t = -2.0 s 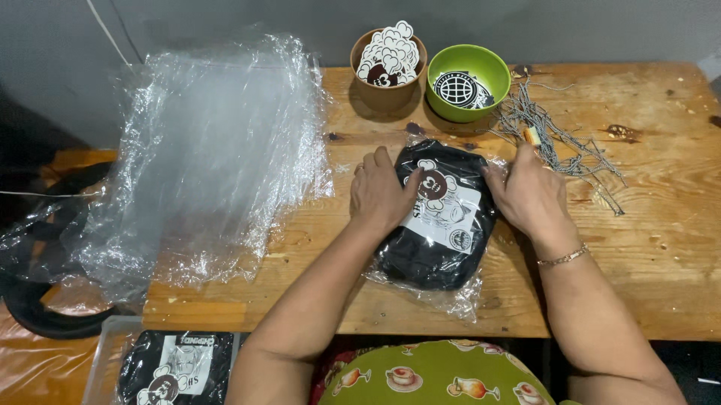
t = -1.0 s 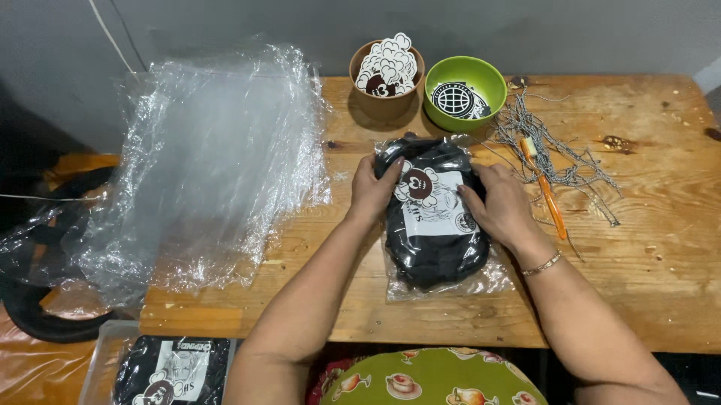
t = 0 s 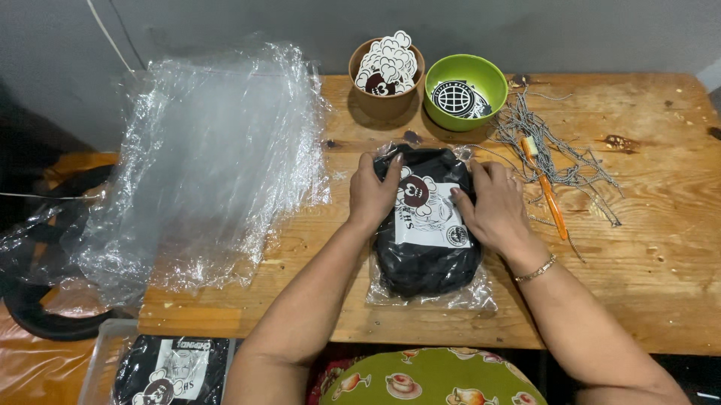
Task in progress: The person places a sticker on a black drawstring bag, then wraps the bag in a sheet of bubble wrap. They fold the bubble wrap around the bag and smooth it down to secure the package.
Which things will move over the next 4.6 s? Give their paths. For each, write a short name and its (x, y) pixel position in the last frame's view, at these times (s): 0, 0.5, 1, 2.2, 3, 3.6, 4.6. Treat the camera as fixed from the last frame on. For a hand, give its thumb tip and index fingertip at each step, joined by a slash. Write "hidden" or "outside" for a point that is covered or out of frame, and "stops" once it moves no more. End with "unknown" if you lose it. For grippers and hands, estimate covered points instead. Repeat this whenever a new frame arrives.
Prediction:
left hand: (399, 161)/(384, 160) (384, 155)/(381, 152) (372, 146)/(372, 152) (378, 153)/(367, 165) (429, 174)/(415, 150) (437, 194)/(414, 158) (436, 193)/(413, 158)
right hand: (452, 194)/(472, 165) (448, 197)/(466, 162) (445, 194)/(447, 162) (445, 194)/(448, 164) (444, 192)/(448, 160) (436, 201)/(443, 161) (439, 198)/(448, 161)

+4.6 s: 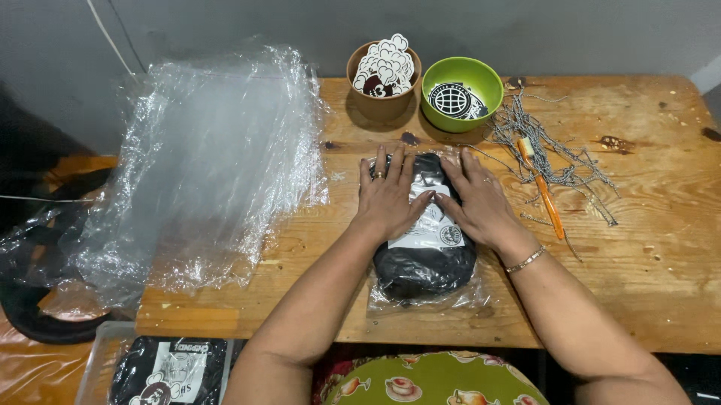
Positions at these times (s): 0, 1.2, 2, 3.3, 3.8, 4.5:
black bag in clear plastic with stickers: (424, 226) (421, 218) (422, 211) (422, 207) (423, 210) (421, 195)
left hand: (433, 192)/(410, 158) (445, 198)/(419, 162) (472, 254)/(431, 188) (400, 191)/(360, 169) (401, 176)/(373, 163) (412, 194)/(391, 158)
right hand: (437, 197)/(445, 161) (427, 220)/(440, 175) (431, 213)/(445, 172) (451, 198)/(469, 182) (457, 190)/(469, 170) (461, 178)/(470, 164)

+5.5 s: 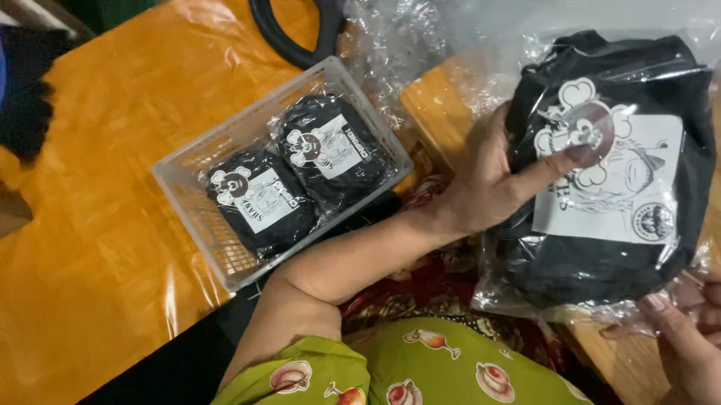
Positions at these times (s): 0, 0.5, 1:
black bag in clear plastic with stickers: (604, 171) (421, 126) (318, 176)
left hand: (570, 154)/(557, 84) (372, 86)/(343, 44) (283, 146)/(258, 132)
right hand: (648, 293)/(677, 254) (481, 225)/(490, 174) (383, 229)/(379, 194)

